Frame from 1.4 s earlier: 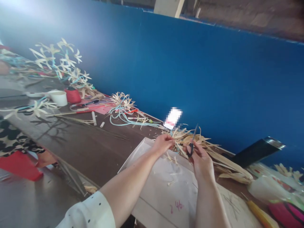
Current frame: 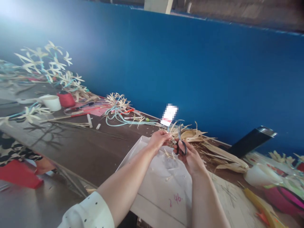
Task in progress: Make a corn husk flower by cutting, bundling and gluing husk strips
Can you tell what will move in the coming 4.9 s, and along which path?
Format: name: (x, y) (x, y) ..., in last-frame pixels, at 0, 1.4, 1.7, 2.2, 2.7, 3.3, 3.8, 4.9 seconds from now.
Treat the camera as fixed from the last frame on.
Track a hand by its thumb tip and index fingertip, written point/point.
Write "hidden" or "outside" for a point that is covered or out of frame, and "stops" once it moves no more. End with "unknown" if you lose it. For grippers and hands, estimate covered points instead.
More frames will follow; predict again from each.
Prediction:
black-handled scissors: (180, 142) (173, 144) (173, 144) (172, 143) (173, 143) (175, 142) (175, 143) (171, 143)
small corn husk bundle: (170, 134) (167, 132) (167, 132) (166, 129) (165, 129) (169, 134) (169, 138) (166, 131)
left hand: (173, 134)/(170, 137) (168, 131)/(166, 133) (168, 131)/(167, 133) (166, 129)/(164, 130) (166, 131)/(165, 131) (171, 134)/(172, 134) (172, 139)/(174, 140) (167, 133)/(168, 133)
right hand: (179, 143)/(176, 140) (171, 148)/(170, 143) (171, 147)/(170, 143) (170, 146)/(169, 142) (170, 145)/(169, 141) (171, 144)/(171, 140) (171, 145)/(171, 140) (169, 146)/(168, 142)

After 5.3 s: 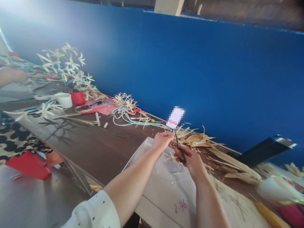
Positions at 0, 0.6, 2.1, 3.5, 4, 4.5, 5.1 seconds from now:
black-handled scissors: (178, 146) (179, 146) (208, 154) hidden hidden (211, 165) (211, 165)
small corn husk bundle: (173, 134) (174, 135) (176, 139) (177, 139) (178, 141) (180, 143) (178, 139)
long narrow pale husk strip: hidden hidden hidden (186, 150) (190, 134) (191, 135) (205, 136)
left hand: (175, 135)/(174, 136) (175, 136)/(175, 137) (178, 140)/(177, 141) (179, 140)/(178, 142) (178, 140)/(178, 142) (183, 146)/(182, 146) (185, 148)/(184, 148)
right hand: (176, 149)/(175, 145) (177, 150)/(175, 145) (204, 157)/(207, 160) (188, 152)/(190, 149) (195, 147)/(196, 143) (185, 145)/(182, 144) (192, 144)/(191, 144)

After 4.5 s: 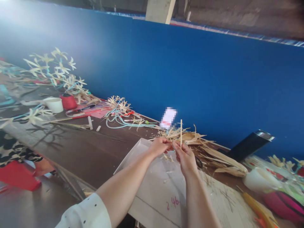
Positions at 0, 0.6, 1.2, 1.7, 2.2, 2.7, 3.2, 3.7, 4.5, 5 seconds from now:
small corn husk bundle: (171, 142) (169, 138) (168, 136) (170, 141) stops
long narrow pale husk strip: (181, 134) (194, 134) (180, 135) (171, 140) (171, 139) (170, 138) stops
left hand: (174, 144)/(174, 145) (175, 147)/(175, 146) (167, 138)/(167, 140) (171, 142)/(171, 143) (172, 140)/(172, 147) (171, 144)/(172, 150) (170, 144)/(170, 149) (169, 144)/(168, 148) (168, 146)/(169, 150) (170, 146)/(171, 151)
right hand: (175, 144)/(173, 143) (182, 142)/(182, 143) (180, 143)/(175, 141) (172, 146)/(171, 141) (174, 147)/(172, 144) (174, 147)/(172, 143) (172, 146)/(170, 142) (171, 146)/(167, 144) (172, 147)/(168, 147) (173, 147)/(170, 144)

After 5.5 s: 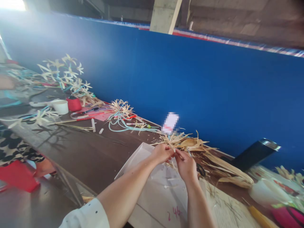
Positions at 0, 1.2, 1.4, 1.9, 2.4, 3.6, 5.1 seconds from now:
long narrow pale husk strip: (171, 145) (172, 143) (172, 142) (177, 142) (194, 141) (171, 142) (186, 149)
left hand: (174, 151)/(174, 156) (173, 148)/(172, 152) (173, 148)/(172, 153) (174, 150)/(172, 154) (170, 145)/(169, 149) (172, 148)/(171, 152) (171, 146)/(170, 150)
right hand: (176, 152)/(173, 149) (176, 151)/(174, 147) (177, 151)/(174, 146) (181, 151)/(179, 147) (191, 151)/(193, 145) (176, 151)/(175, 146) (191, 159)/(190, 153)

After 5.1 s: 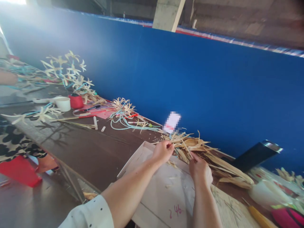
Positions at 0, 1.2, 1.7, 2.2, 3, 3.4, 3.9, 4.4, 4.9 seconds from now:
small corn husk bundle: (172, 144) (179, 152) (181, 153) (179, 152) (171, 149) (170, 153) stops
left hand: (173, 145)/(172, 150) (178, 152)/(179, 156) (180, 155)/(180, 160) (178, 152)/(179, 153) (171, 154)/(171, 156) (171, 158)/(170, 158) (168, 160)/(168, 161) (168, 156)/(169, 158) (167, 157)/(169, 158)
right hand: (193, 159)/(191, 152) (183, 149)/(180, 150) (186, 148)/(185, 150) (183, 148)/(183, 148) (182, 155)/(182, 153) (182, 164)/(183, 164) (183, 166)/(182, 168) (183, 166)/(183, 169) (184, 168)/(186, 174)

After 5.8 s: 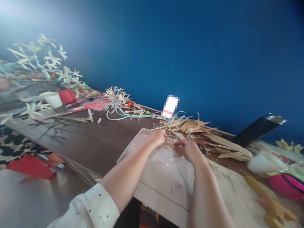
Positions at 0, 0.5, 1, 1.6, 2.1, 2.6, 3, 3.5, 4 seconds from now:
small corn husk bundle: (166, 136) (167, 133) (168, 128) (170, 130) (174, 132) (173, 130) (176, 131) (173, 130) (176, 132)
short thin husk strip: (173, 146) (171, 148) (175, 140) (177, 135) (181, 134) (180, 132) (179, 132) (182, 131) (175, 134)
left hand: (166, 139)/(167, 140) (167, 137)/(168, 137) (168, 130)/(169, 130) (171, 131)/(172, 131) (176, 135)/(174, 134) (173, 131)/(174, 131) (177, 132)/(177, 132) (176, 131)/(174, 132) (178, 130)/(177, 133)
right hand: (177, 147)/(175, 146) (174, 146)/(175, 147) (178, 139)/(178, 141) (179, 135)/(179, 135) (183, 132)/(182, 132) (183, 131)/(183, 131) (180, 132)/(180, 131) (187, 130)/(184, 130) (171, 137)/(171, 133)

